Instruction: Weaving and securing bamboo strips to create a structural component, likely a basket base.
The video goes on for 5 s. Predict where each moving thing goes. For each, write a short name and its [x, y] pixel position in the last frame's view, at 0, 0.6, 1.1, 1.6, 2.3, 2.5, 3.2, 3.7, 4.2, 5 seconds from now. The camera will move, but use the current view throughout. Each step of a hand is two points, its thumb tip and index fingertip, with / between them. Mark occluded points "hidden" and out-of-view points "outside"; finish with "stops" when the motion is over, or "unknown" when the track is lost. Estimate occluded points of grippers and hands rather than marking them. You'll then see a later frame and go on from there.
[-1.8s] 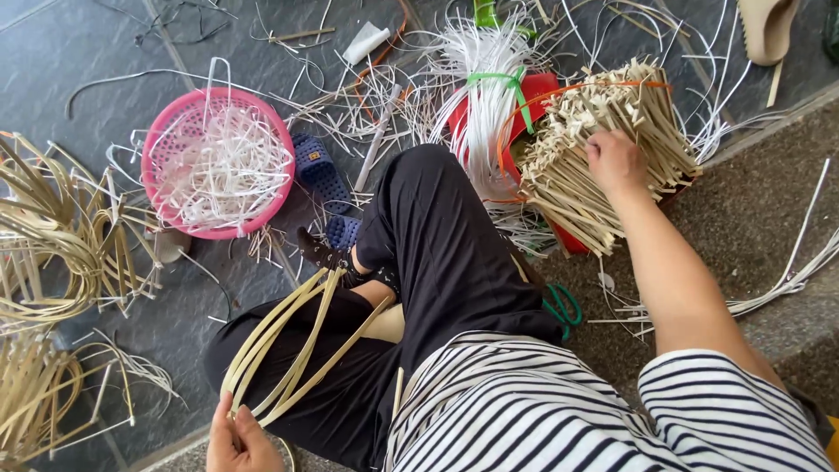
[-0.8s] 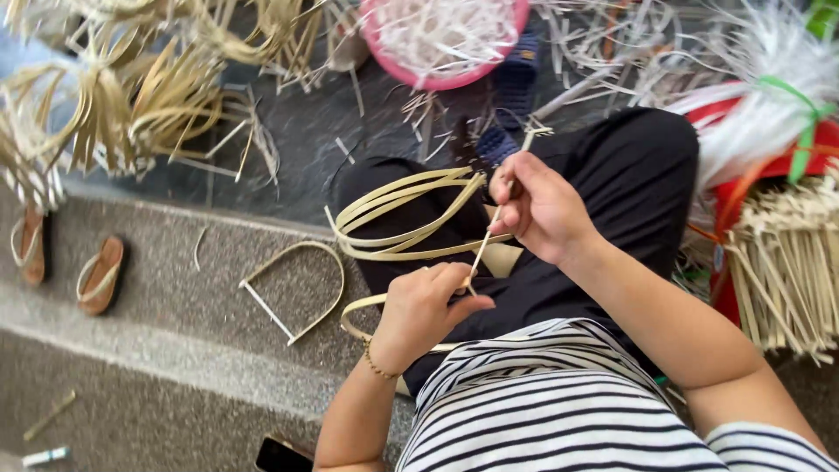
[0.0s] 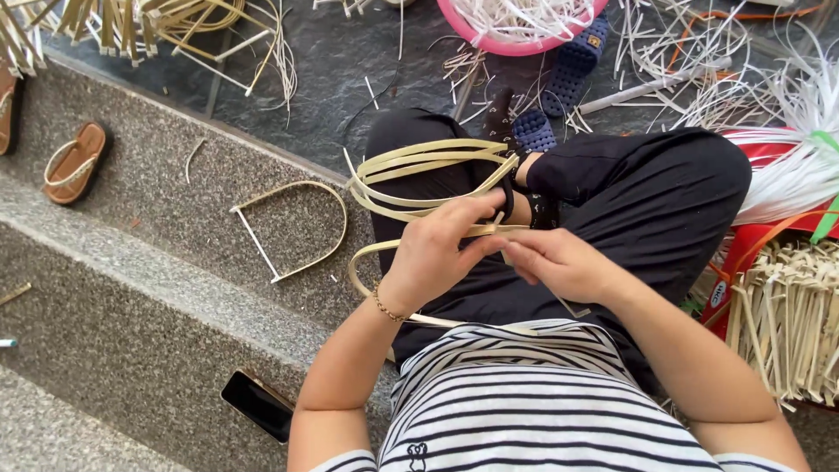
long curved bamboo strip: [355, 265] [371, 296] [377, 303] [354, 267] [361, 263] [364, 261] [398, 250] [405, 246] [402, 250] [364, 268]
short bamboo stick with bent ends: [540, 271] [551, 245] [517, 260] [516, 280] [513, 283] [511, 285] [506, 280] [499, 286] [518, 286] [515, 283]
white plastic binding strip: hidden hidden hidden hidden hidden hidden hidden [761, 143] [560, 180] [636, 103]
left hand: [504, 242]/[498, 198] [429, 199]/[444, 180] [426, 186]/[435, 169] [509, 231]/[516, 216] [507, 240]/[510, 226] [507, 246]/[506, 230] [488, 230]/[487, 224] [478, 229]/[477, 224] [500, 233]/[500, 225] [507, 239]/[506, 234]
right hand: [508, 248]/[495, 257] [555, 216]/[530, 224] [510, 240]/[497, 248] [507, 256]/[496, 269] [501, 258]/[492, 274] [496, 263]/[486, 274] [752, 195]/[766, 197] [766, 143]/[772, 152] [633, 160]/[625, 153] [620, 226]/[603, 220]

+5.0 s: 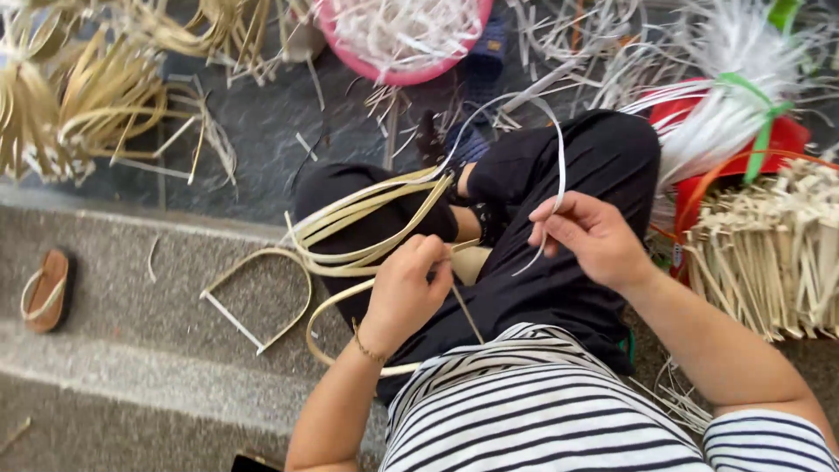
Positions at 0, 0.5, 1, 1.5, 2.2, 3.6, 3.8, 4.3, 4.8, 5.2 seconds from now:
long curved bamboo strip: [312, 328] [299, 332] [298, 334] [297, 331] [294, 329] [293, 331] [292, 330] [291, 330] [297, 332] [297, 337]
white plastic binding strip: [537, 102] [495, 145] [481, 152] [481, 160] [479, 166] [478, 165] [477, 165] [474, 169] [471, 164] [460, 160]
left hand: [446, 263]/[443, 259] [444, 267]/[447, 252] [451, 270]/[453, 255] [458, 271]/[453, 256] [459, 270]/[460, 256] [456, 264]/[460, 255] [454, 262]/[458, 251] [454, 267]/[457, 251] [449, 270]/[457, 253] [444, 262]/[452, 248]
right hand: [556, 220]/[539, 219] [504, 231]/[485, 221] [485, 251]/[481, 238] [478, 286]/[476, 277] [474, 278]/[470, 272] [477, 283]/[476, 281] [481, 279]/[480, 276] [474, 278]/[472, 275] [475, 273]/[470, 253] [464, 302]/[450, 258]

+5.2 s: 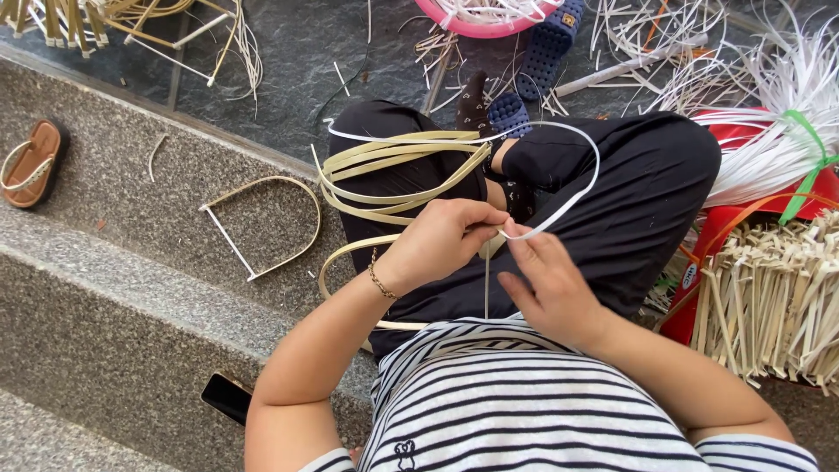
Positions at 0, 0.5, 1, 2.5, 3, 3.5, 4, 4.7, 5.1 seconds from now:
long curved bamboo strip: [324, 273] [328, 286] [327, 286] [333, 274] [335, 299] [330, 292] [351, 323] [334, 279] [321, 294]
short bamboo stick with bent ends: [486, 278] [490, 280] [487, 280] [490, 275] [503, 294] [498, 287] [488, 283] [481, 274] [479, 271]
white plastic binding strip: [544, 125] [549, 90] [551, 134] [543, 124] [563, 109] [533, 146] [527, 137] [652, 227] [605, 176]
left hand: [496, 229]/[506, 217] [495, 250]/[507, 233] [482, 239]/[496, 227] [484, 232]/[491, 226] [507, 267]/[508, 258] [499, 247]/[505, 239] [480, 252]/[479, 244] [461, 234]/[459, 227] [475, 229]/[459, 215]
right hand: [506, 274]/[506, 226] [497, 219]/[508, 220] [508, 275]/[524, 274] [494, 250]/[485, 237] [509, 215]/[519, 218] [502, 291]/[522, 290] [468, 248]/[472, 261] [744, 185]/[741, 180] [566, 217]/[572, 245]

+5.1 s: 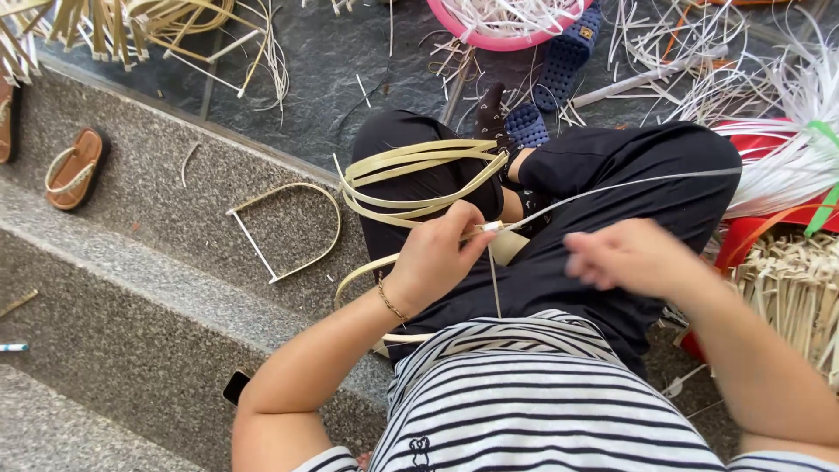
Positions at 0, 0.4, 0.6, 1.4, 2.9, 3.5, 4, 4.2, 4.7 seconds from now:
long curved bamboo strip: [340, 291] [354, 285] [355, 274] [359, 279] [377, 286] [420, 304] [415, 295] [408, 297] [400, 301]
short bamboo stick with bent ends: [494, 275] [511, 290] [507, 284] [505, 281] [436, 103] [545, 264] [550, 263] [539, 238] [545, 243]
white plastic binding strip: [623, 185] [525, 130] [565, 139] [616, 160] [629, 190] [595, 248] [699, 265] [643, 264] [650, 263]
left hand: [492, 234]/[476, 220] [503, 262]/[505, 257] [493, 239]/[496, 230] [496, 252]/[496, 232] [393, 131]/[381, 144] [473, 233]/[469, 226] [470, 238]/[467, 229] [477, 238]/[471, 230] [481, 247]/[468, 241]
right hand: [584, 228]/[590, 257] [492, 207]/[504, 212] [497, 269]/[503, 267] [695, 118]/[675, 122] [628, 245]/[615, 235] [482, 217]/[483, 231] [471, 242]/[459, 251] [526, 216]/[515, 224] [531, 225]/[516, 231]

